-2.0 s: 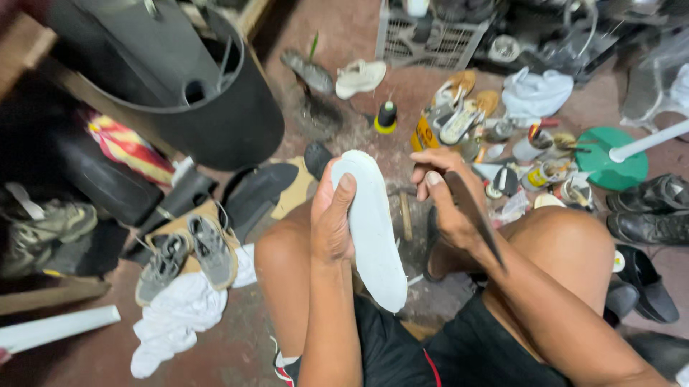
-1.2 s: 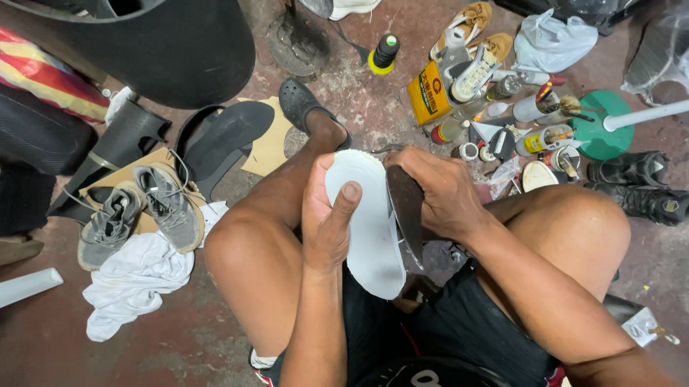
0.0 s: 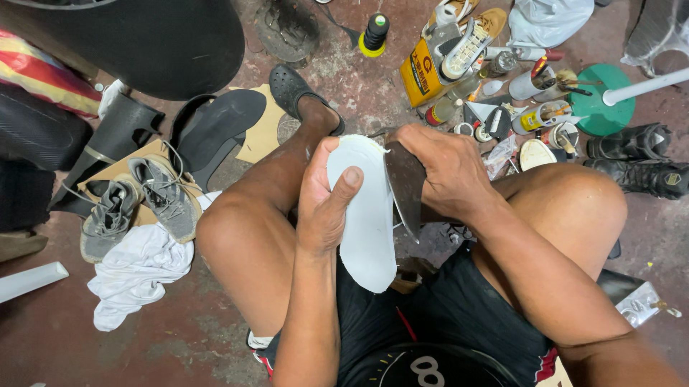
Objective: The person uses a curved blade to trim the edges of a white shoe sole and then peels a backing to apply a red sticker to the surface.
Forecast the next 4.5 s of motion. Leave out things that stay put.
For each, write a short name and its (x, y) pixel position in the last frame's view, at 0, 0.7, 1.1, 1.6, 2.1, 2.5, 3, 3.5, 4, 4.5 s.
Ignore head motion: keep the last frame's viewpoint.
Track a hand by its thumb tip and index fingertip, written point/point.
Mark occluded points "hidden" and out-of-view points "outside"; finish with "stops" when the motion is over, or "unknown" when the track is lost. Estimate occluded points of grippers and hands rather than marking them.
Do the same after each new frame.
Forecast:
white shoe sole: (366, 213) (366, 211) (364, 214) (370, 167) (353, 168) (359, 169) (362, 170) (354, 173) stops
curved metal blade: (405, 185) (416, 188) (411, 198) (468, 154) (406, 202) (404, 178) (409, 164) (411, 177) (416, 177) (417, 179)
left hand: (355, 171)/(357, 149) (372, 184)/(372, 160) (376, 174)/(360, 141) (394, 178)/(352, 120) (376, 171)/(326, 113) (376, 177)/(340, 114) (376, 185)/(347, 118) (375, 186)/(351, 120) (375, 192)/(358, 126) (375, 188)/(360, 128)
right hand: (398, 161)/(401, 145) (407, 166)/(416, 153) (405, 178)/(407, 159) (406, 153)/(414, 154) (399, 178)/(392, 153) (397, 158)/(397, 135) (399, 149)/(404, 128) (404, 159)/(411, 142) (405, 160)/(417, 146) (408, 160)/(419, 145)

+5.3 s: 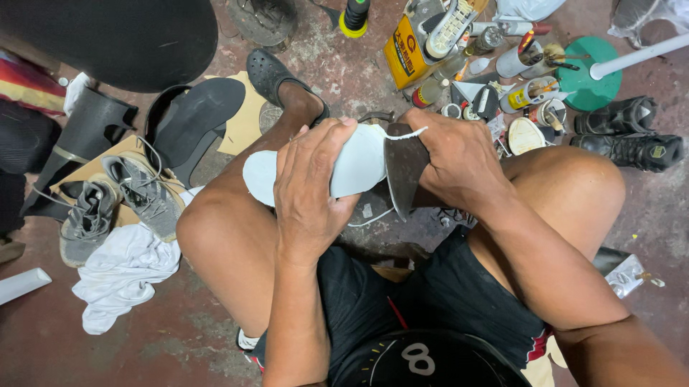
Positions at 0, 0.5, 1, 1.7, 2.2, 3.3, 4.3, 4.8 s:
white shoe sole: (332, 168) (334, 170) (330, 169) (325, 169) (320, 166) (334, 163) (333, 203) (308, 207)
curved metal blade: (404, 168) (407, 167) (405, 169) (404, 178) (406, 172) (468, 135) (413, 123) (370, 194)
left hand: (362, 171)/(346, 120) (361, 176)/(349, 121) (360, 175)/(350, 125) (353, 176)/(350, 127) (352, 179)/(357, 133) (356, 171)/(359, 133) (274, 147)/(298, 113) (230, 157)/(275, 122)
right hand: (393, 148)/(409, 136) (400, 152)/(414, 137) (398, 150)/(412, 138) (405, 163)/(410, 142) (414, 154)/(416, 138) (390, 159)/(383, 144) (371, 157)/(365, 158) (345, 248)/(332, 212)

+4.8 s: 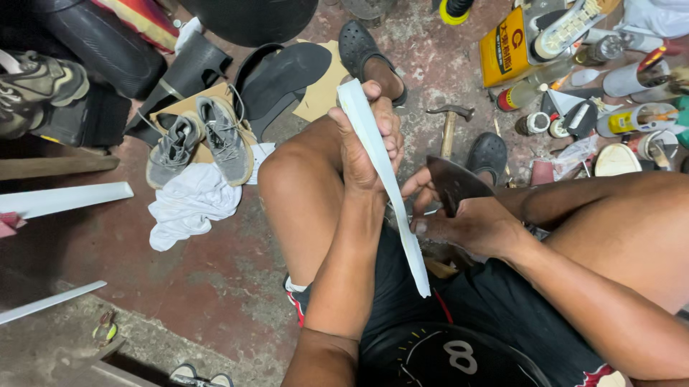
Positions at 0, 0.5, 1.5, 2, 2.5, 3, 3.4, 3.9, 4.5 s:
white shoe sole: (388, 181) (390, 158) (394, 133) (385, 138) (376, 152) (376, 171) (365, 197) (372, 205) (361, 204)
curved metal blade: (452, 183) (479, 136) (497, 105) (485, 121) (471, 135) (501, 122) (514, 93) (454, 97) (435, 133)
left hand: (330, 116)/(376, 91) (345, 90)/(395, 62) (368, 90)/(356, 76) (323, 96)/(372, 65) (297, 103)/(367, 59) (342, 90)/(350, 57) (378, 103)/(406, 87) (411, 115)/(430, 100) (398, 111)/(418, 98)
right hand: (413, 229)/(407, 192) (412, 183)/(418, 169) (451, 126)/(431, 137) (424, 159)/(424, 150) (414, 175)/(415, 166) (465, 133)/(442, 131) (503, 111)/(487, 105) (458, 111)/(479, 80) (436, 148)/(449, 93)

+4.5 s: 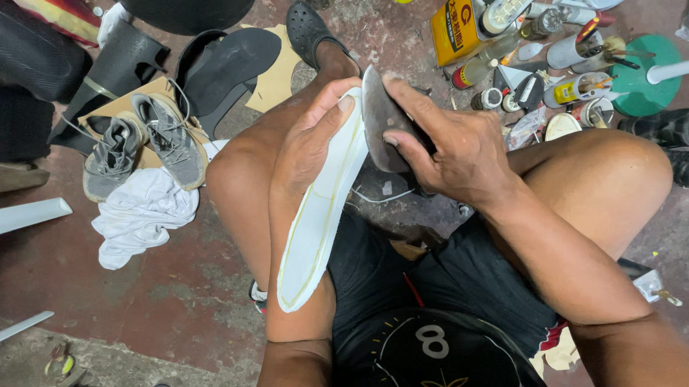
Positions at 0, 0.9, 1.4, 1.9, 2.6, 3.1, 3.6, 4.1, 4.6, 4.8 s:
white shoe sole: (321, 201) (318, 202) (316, 203) (324, 203) (325, 200) (325, 202) (333, 191) (368, 150) (366, 146) (370, 123)
curved metal blade: (385, 120) (380, 139) (377, 138) (389, 117) (375, 146) (384, 130) (367, 169) (406, 107) (410, 102) (420, 93)
left hand: (346, 101)/(366, 85) (346, 104)/(367, 90) (348, 107)/(368, 93) (359, 109)/(380, 94) (357, 107)/(376, 98) (356, 111)/(376, 94) (350, 99)/(364, 82) (343, 86)/(330, 56) (322, 91)/(317, 74) (337, 92)/(330, 86)
right hand: (389, 136)/(394, 78) (386, 155)/(380, 102) (387, 150)/(380, 99) (393, 134)/(404, 79) (383, 162)/(383, 109) (387, 149)/(393, 91) (381, 177)/(372, 129) (380, 143)/(384, 83) (380, 142)/(390, 79) (389, 129)/(407, 66)

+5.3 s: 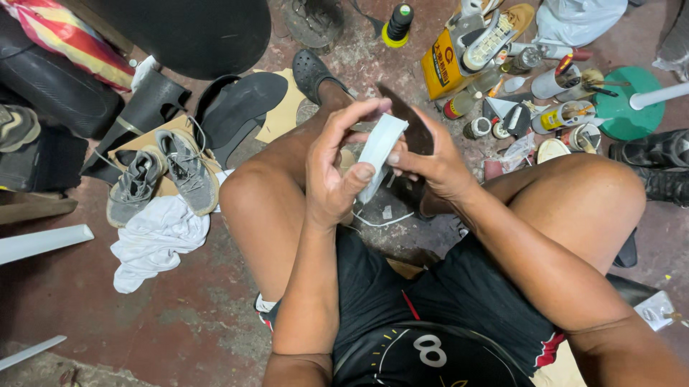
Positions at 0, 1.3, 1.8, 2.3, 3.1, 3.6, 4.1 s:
white shoe sole: (380, 154) (373, 158) (369, 153) (385, 150) (395, 214) (413, 255) (406, 224)
curved metal blade: (409, 120) (417, 114) (439, 135) (445, 125) (510, 156) (455, 231) (506, 179)
left hand: (372, 170)/(373, 108) (418, 185)/(377, 122) (406, 163)/(365, 122) (421, 171)/(382, 110) (376, 161)/(385, 149) (395, 182)/(410, 168) (386, 204)/(380, 170)
right hand: (388, 156)/(382, 114) (421, 135)/(432, 87) (394, 178)/(436, 82) (409, 152)/(436, 70) (494, 156)/(492, 141) (443, 199)/(446, 163) (460, 202)/(460, 198)

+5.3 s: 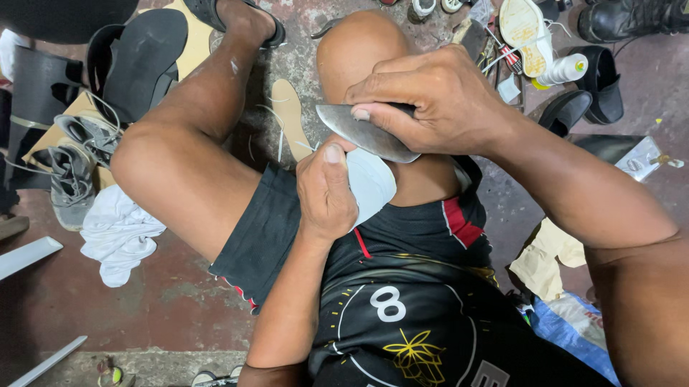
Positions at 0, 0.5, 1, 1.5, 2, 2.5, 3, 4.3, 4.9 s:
white shoe sole: (366, 187) (372, 187) (368, 188) (365, 188) (364, 187) (362, 184) (361, 180) (356, 182) (351, 180)
curved metal blade: (368, 133) (389, 140) (397, 151) (398, 151) (405, 157) (401, 149) (371, 112) (371, 118) (378, 132)
left hand: (333, 147)/(359, 148) (340, 142)/(367, 148) (337, 138)/(371, 147) (336, 131)/(371, 141) (336, 126)/(377, 140) (334, 120)/(372, 134) (332, 117)/(368, 123) (326, 115)/(358, 124) (321, 107)/(357, 114)
right hand: (364, 115)/(357, 99) (386, 121)/(376, 108) (391, 133)/(381, 123) (391, 132)/(375, 120) (401, 142)/(381, 128) (398, 134)/(383, 116) (382, 88)/(369, 74) (383, 96)/(368, 81) (388, 115)/(374, 96)

